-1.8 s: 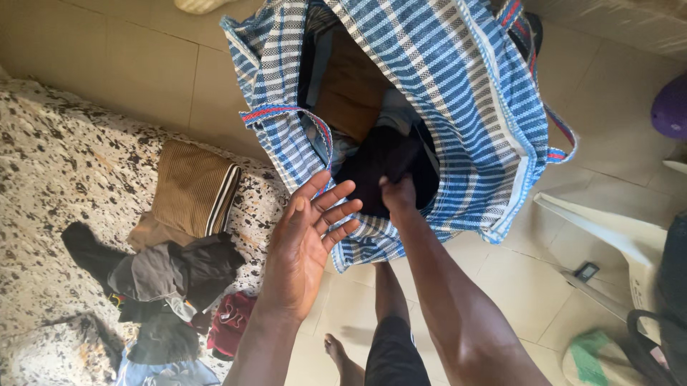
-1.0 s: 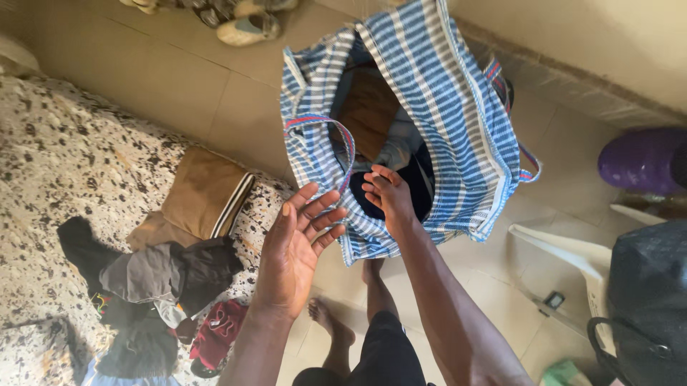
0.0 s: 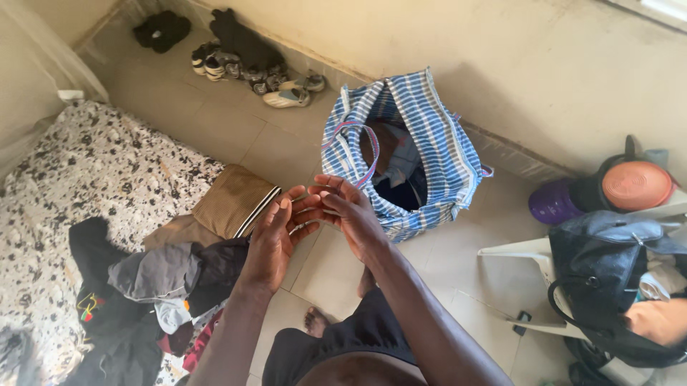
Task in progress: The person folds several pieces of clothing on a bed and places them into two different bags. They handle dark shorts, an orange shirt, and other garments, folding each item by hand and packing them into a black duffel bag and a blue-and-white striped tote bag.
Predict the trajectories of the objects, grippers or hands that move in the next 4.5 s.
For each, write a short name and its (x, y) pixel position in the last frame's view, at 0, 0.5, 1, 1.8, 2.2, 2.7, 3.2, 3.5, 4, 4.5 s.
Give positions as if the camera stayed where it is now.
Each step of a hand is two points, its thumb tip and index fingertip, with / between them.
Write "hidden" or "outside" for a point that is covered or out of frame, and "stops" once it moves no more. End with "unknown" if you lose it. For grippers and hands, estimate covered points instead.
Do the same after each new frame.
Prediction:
left hand: (283, 200)/(301, 189) (223, 247)/(249, 221) (262, 264)/(277, 239) (286, 332)/(284, 299) (213, 381)/(207, 337) outside outside outside outside/(30, 378) (96, 359)/(105, 343)
right hand: (324, 195)/(318, 180) (311, 209)/(296, 205) (327, 219)/(306, 216) (306, 273)/(287, 267) (249, 294)/(235, 282) outside/(134, 384) outside (70, 385)/(74, 379) (132, 281)/(131, 282) (178, 279)/(178, 288)

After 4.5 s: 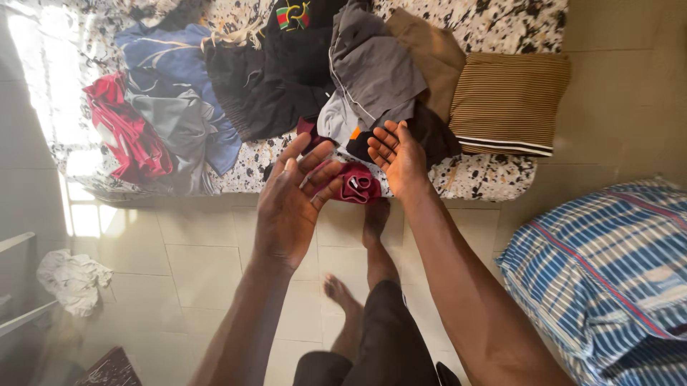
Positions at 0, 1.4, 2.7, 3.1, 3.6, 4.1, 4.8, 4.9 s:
grey shorts: (374, 70) (312, 112) (276, 148) (286, 199) (392, 161) (375, 233) (470, 271) (480, 272)
left hand: (287, 165)/(305, 136) (253, 115)/(275, 120) (47, 286)/(139, 242) (55, 277)/(129, 220) (42, 238)/(119, 225) unknown
right hand: (404, 124)/(387, 124) (337, 97)/(316, 90) (89, 227)/(135, 174) outside/(82, 246) unknown

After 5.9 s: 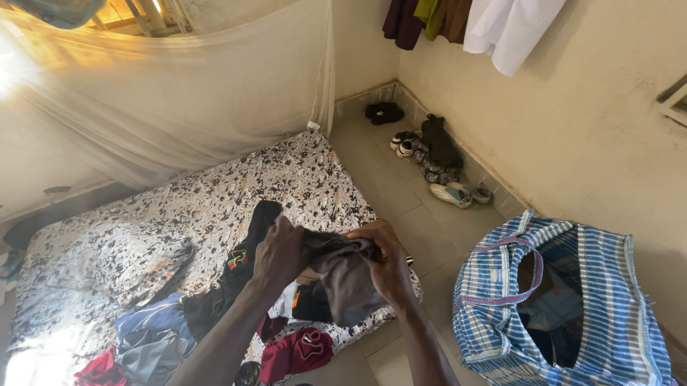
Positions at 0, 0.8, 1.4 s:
grey shorts: (343, 273) (388, 268) (419, 276)
left hand: (306, 245)/(301, 235) (345, 244)/(354, 241) (389, 247)/(371, 221)
right hand: (356, 248)/(351, 235) (400, 261)/(399, 246) (431, 258)/(432, 241)

